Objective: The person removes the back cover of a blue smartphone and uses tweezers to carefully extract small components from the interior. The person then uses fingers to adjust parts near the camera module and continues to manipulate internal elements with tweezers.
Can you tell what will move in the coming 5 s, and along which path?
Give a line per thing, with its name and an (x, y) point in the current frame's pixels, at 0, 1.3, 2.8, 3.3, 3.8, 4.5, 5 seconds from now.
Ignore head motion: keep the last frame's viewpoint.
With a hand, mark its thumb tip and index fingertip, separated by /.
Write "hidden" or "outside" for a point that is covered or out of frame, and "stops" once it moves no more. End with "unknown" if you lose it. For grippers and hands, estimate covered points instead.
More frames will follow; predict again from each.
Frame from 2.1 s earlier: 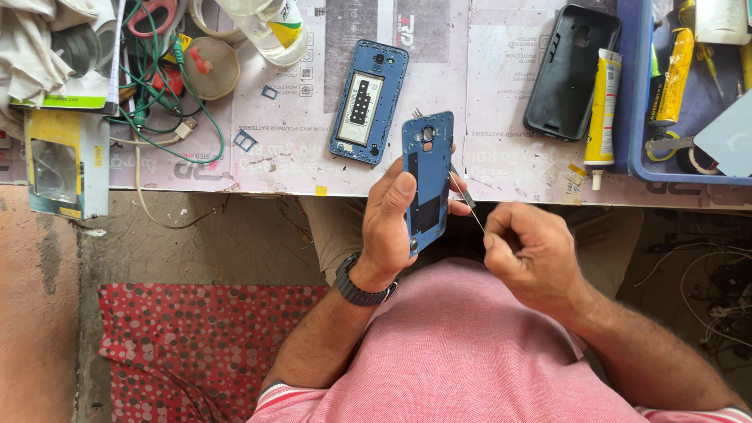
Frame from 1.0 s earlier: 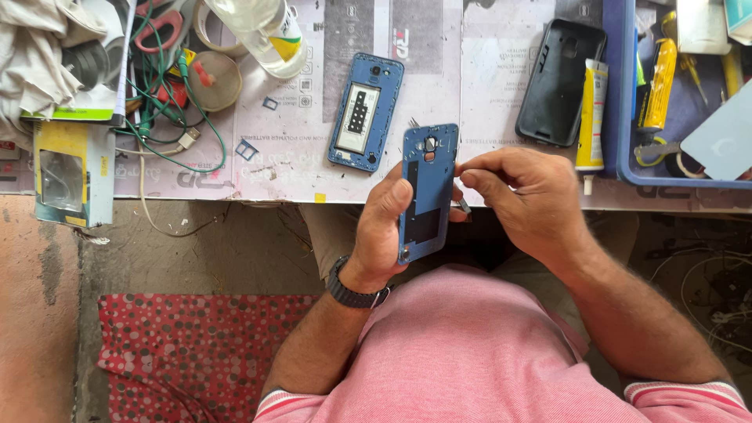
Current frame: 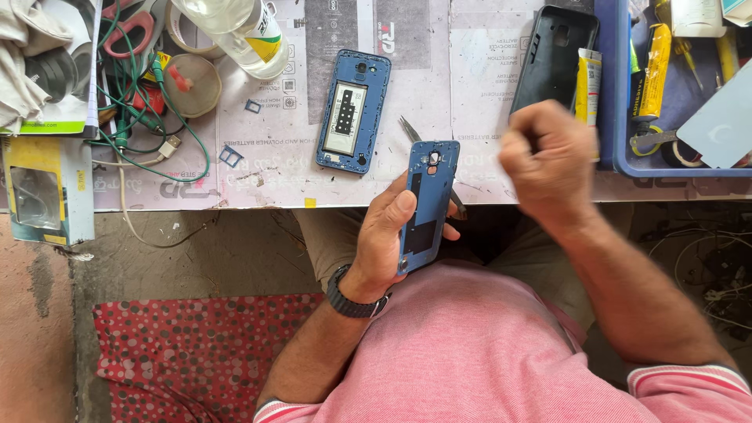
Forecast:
left hand: (404, 194)/(442, 170) (400, 187)/(447, 182) (409, 193)/(451, 184) (401, 187)/(443, 170) (409, 186)/(452, 178) (421, 188)/(459, 175) (413, 181)/(454, 167)
right hand: (514, 133)/(513, 141) (456, 170)/(456, 150) (469, 180)/(467, 156) (465, 183)/(472, 160) (464, 161)/(475, 159) (471, 168)/(479, 161) (524, 170)/(526, 186)

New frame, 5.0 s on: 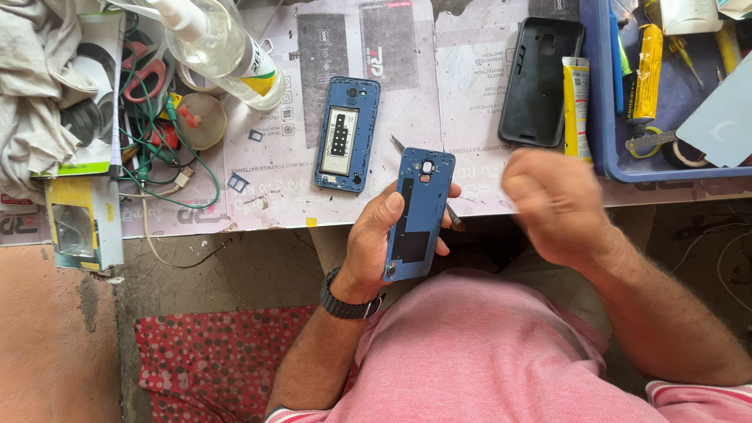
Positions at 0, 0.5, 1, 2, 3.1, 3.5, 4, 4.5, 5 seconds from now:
blue phone back cover: (418, 214) (431, 213) (430, 218) (430, 219) (437, 221) (440, 224) (430, 222) (444, 226) (443, 227)
left hand: (393, 194)/(438, 176) (416, 196)/(447, 176) (409, 200)/(450, 180) (406, 196)/(453, 182) (420, 208)/(455, 185) (432, 211)/(459, 190) (402, 200)/(451, 184) (425, 207)/(463, 186) (430, 204)/(461, 185)
right hand: (508, 175)/(510, 190) (452, 177)/(461, 169) (481, 181)/(490, 172) (531, 194)/(542, 193) (476, 194)/(491, 179) (466, 181)/(478, 175) (547, 164)/(550, 172) (463, 192)/(473, 168) (453, 191)/(459, 173)

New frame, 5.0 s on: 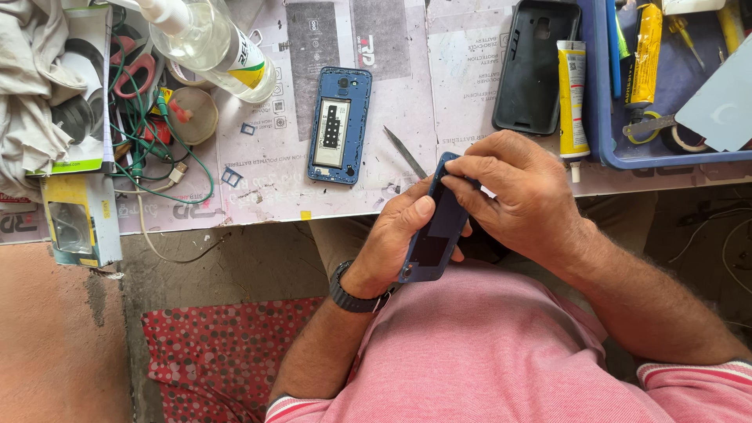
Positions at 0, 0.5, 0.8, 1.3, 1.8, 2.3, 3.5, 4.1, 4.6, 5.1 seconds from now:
left hand: (425, 196)/(458, 175) (414, 192)/(449, 172) (429, 200)/(460, 174) (436, 200)/(462, 173) (417, 206)/(462, 182) (422, 198)/(463, 180) (435, 198)/(470, 195) (437, 198)/(472, 192) (429, 198)/(469, 180) (445, 206)/(464, 174)
right hand: (448, 182)/(454, 163) (481, 223)/(490, 223) (457, 198)/(466, 181) (457, 177)/(464, 176) (507, 162)/(514, 146) (468, 159)/(455, 153) (467, 169)/(449, 165) (464, 169)/(460, 162) (486, 168)/(489, 154) (463, 174)/(471, 171)

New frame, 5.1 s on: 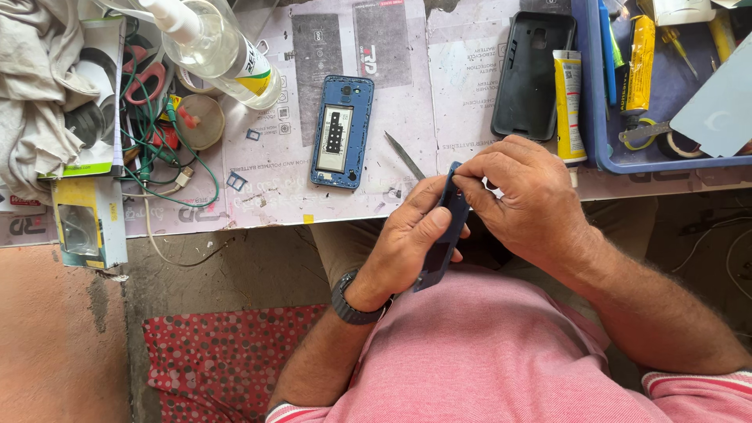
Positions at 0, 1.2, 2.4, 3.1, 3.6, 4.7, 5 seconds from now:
blue phone back cover: (447, 227) (378, 216) (401, 228) (399, 247) stops
metal tweezers: (415, 168) hidden (516, 147) (482, 173) (486, 184) (485, 189) (486, 191)
left hand: (443, 210)/(461, 180) (348, 195)/(396, 157) (394, 218)/(425, 195) (382, 220)/(421, 219) stops
right hand: (460, 179)/(467, 177) (459, 135)/(463, 117) (490, 166)/(495, 148) (465, 186)/(475, 177) (471, 197)/(480, 185) (466, 199)/(474, 192) (466, 204)/(477, 193)

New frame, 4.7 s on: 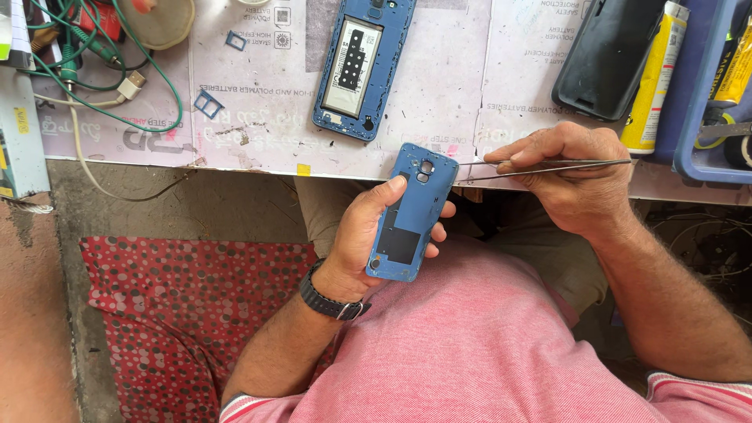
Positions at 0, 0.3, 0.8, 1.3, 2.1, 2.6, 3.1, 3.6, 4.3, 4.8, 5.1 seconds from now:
blue phone back cover: (412, 213) (415, 212) (412, 212) (412, 213) (411, 213) (412, 213) (411, 213) (412, 212) (399, 225) (428, 230) (430, 229)
metal tweezers: (546, 167) (549, 169) (546, 166) (543, 168) (541, 169) (541, 171) (539, 167) (541, 165) (539, 73) (530, 73) (530, 73)
left hand: (395, 178)/(438, 184) (396, 176)/(441, 183) (392, 179)/(437, 184) (392, 179)/(435, 184) (392, 178)/(437, 183) (392, 178)/(438, 184) (389, 178)/(436, 183) (389, 176)/(437, 182) (382, 201)/(422, 187) (426, 235)/(447, 198) (426, 232)/(450, 198)
right hand: (505, 169)/(520, 163) (504, 175)/(524, 166) (510, 168)/(530, 161) (505, 171)/(523, 165) (501, 172)/(518, 165) (499, 177)/(518, 167) (503, 172)/(519, 166) (500, 168)/(520, 161) (540, 106)/(578, 42) (468, 177)/(466, 176) (471, 172)/(473, 174)

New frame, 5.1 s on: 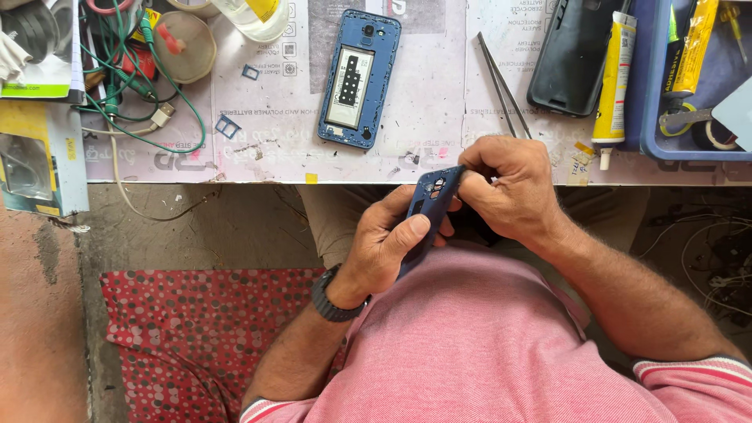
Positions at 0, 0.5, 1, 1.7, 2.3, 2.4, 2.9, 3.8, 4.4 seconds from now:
blue phone back cover: (429, 220) (420, 220) (435, 216) (436, 215) (437, 216) (437, 216) (440, 215) (441, 216) (442, 207)
left hand: (425, 220)/(445, 193) (405, 214)/(438, 187) (425, 211)/(451, 187) (427, 209)/(451, 187) (432, 214)/(455, 192) (429, 209)/(453, 190) (433, 211)/(454, 189) (437, 209)/(459, 188) (442, 209)/(457, 182)
right hand: (462, 171)/(464, 173) (483, 168)/(469, 169) (472, 165)/(463, 171) (473, 174)/(467, 174) (479, 171)/(470, 171) (478, 174)/(469, 172) (481, 174)/(468, 173) (484, 167)/(470, 169) (484, 161)/(484, 159)

